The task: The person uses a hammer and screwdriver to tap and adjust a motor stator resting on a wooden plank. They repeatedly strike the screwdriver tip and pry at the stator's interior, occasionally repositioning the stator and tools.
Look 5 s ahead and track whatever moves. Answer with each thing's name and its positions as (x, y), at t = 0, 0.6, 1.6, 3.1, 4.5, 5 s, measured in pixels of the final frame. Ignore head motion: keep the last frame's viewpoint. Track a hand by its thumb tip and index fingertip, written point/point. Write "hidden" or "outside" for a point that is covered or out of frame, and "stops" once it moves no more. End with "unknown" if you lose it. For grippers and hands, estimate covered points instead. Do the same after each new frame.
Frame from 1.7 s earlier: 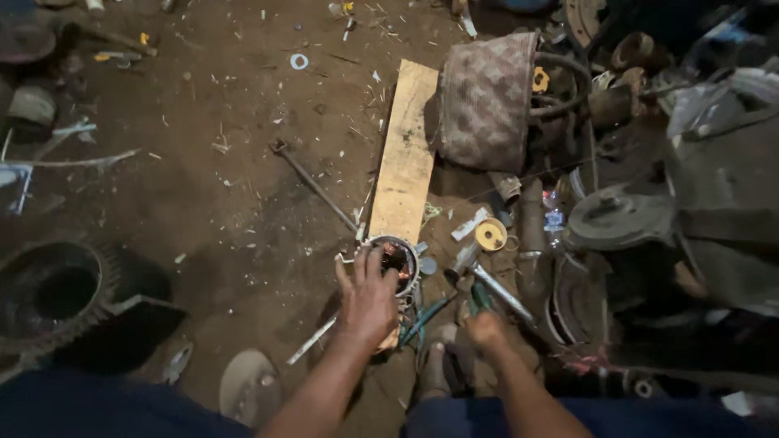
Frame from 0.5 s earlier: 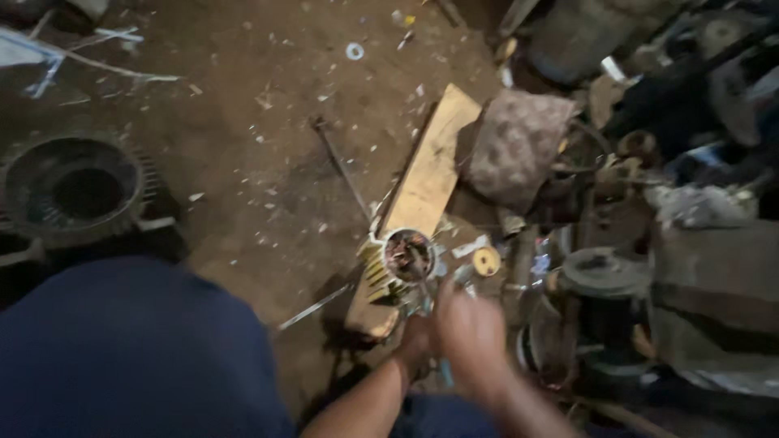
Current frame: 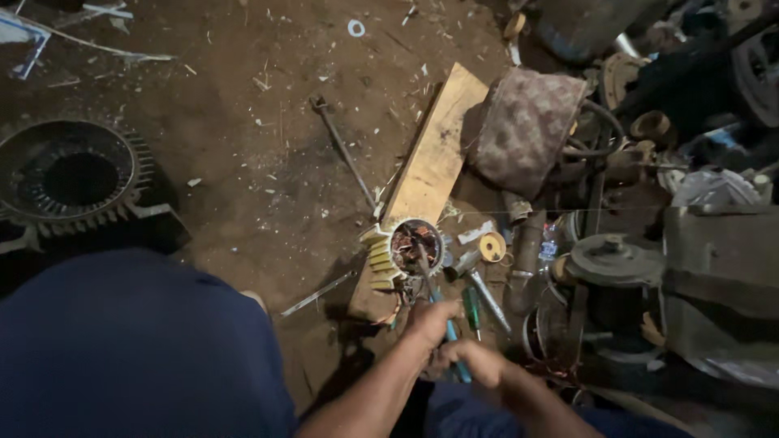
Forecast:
small finned motor stator with copper windings: (411, 248) (411, 248) (412, 245) (405, 264) (405, 270) (416, 275)
green-handled screwdriver: (473, 316) (473, 316) (473, 316) (473, 316) (473, 316) (507, 296)
long blue-handled pliers: (443, 314) (418, 303) (461, 328) (461, 339) stops
left hand: (461, 303)/(457, 313) (442, 298)/(415, 302) (407, 259)/(380, 204) (379, 229)/(382, 248) (333, 284)/(345, 257) (357, 219)/(357, 197)
right hand: (444, 359)/(436, 366) (412, 350)/(422, 334) (442, 342)/(462, 345) (430, 246)/(434, 268) (421, 304)/(428, 284) (473, 337)/(482, 333)

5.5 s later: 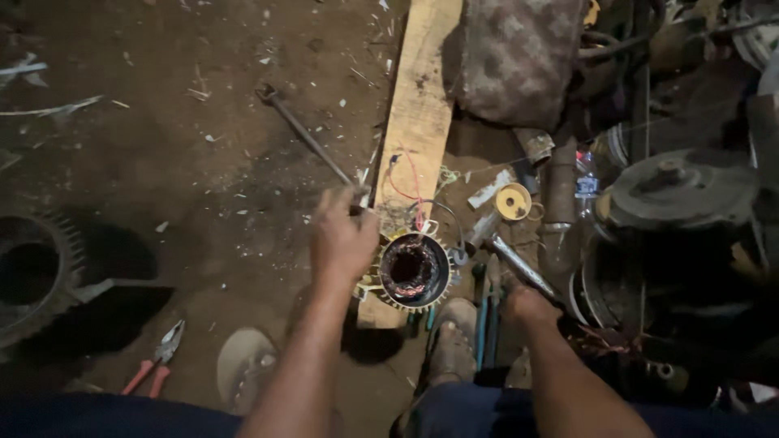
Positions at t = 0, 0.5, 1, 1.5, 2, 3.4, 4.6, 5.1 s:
small finned motor stator with copper windings: (413, 270) (413, 264) (416, 253) (415, 253) (397, 258) (414, 262) (416, 265) (402, 253)
green-handled screwdriver: (572, 253) (622, 196) (691, 349) (548, 284) (600, 273) (500, 316) (504, 331) (469, 341)
left hand: (368, 213)/(358, 188) (367, 202)/(343, 179) (394, 224)/(378, 206) (392, 219)/(376, 199) (487, 225)/(469, 238) (439, 225)/(410, 209) (441, 225)/(413, 215) (412, 210)/(387, 187)
right hand: (511, 298)/(511, 280) (585, 208)/(599, 194) (607, 250)/(574, 263) (528, 252)/(518, 255) (587, 251)/(558, 230) (536, 338)/(514, 311) (556, 374)/(525, 333) (497, 376)/(483, 346)

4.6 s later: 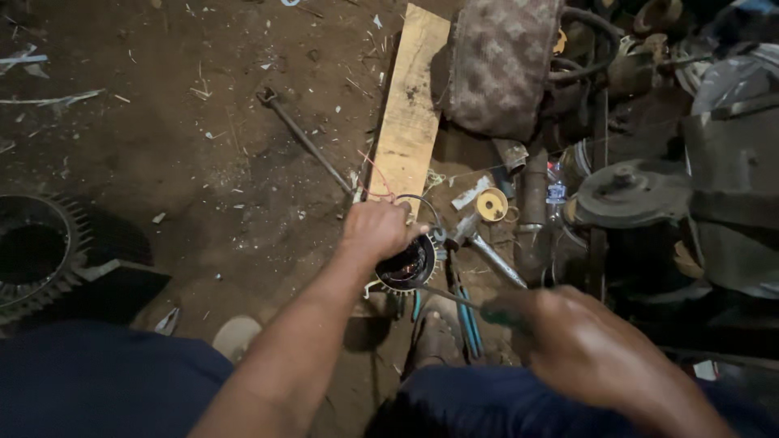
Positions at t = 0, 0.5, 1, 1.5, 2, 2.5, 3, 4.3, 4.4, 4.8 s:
small finned motor stator with copper windings: (404, 262) (391, 251) (398, 256) (397, 258) (395, 252) (388, 252) (398, 252) stops
green-handled screwdriver: (484, 310) (453, 321) (435, 252) (419, 189) (492, 300) (487, 300) (517, 246) (395, 254) (397, 256) (392, 273)
left hand: (427, 225)/(401, 217) (401, 211)/(379, 190) (372, 235)/(344, 216) (360, 232)/(346, 216) (348, 230)/(344, 217) (344, 230)/(339, 218) (515, 267)/(512, 210) (423, 286)/(402, 268) (426, 287)/(409, 264) (416, 303)/(396, 298)
right hand: (527, 348)/(502, 317) (476, 356)/(465, 330) (437, 235)/(449, 232) (406, 170)/(430, 169) (538, 336)/(514, 296) (523, 330)/(492, 285) (548, 256)/(538, 234) (466, 268)/(471, 229) (472, 287)/(471, 239) (431, 345)/(429, 282)

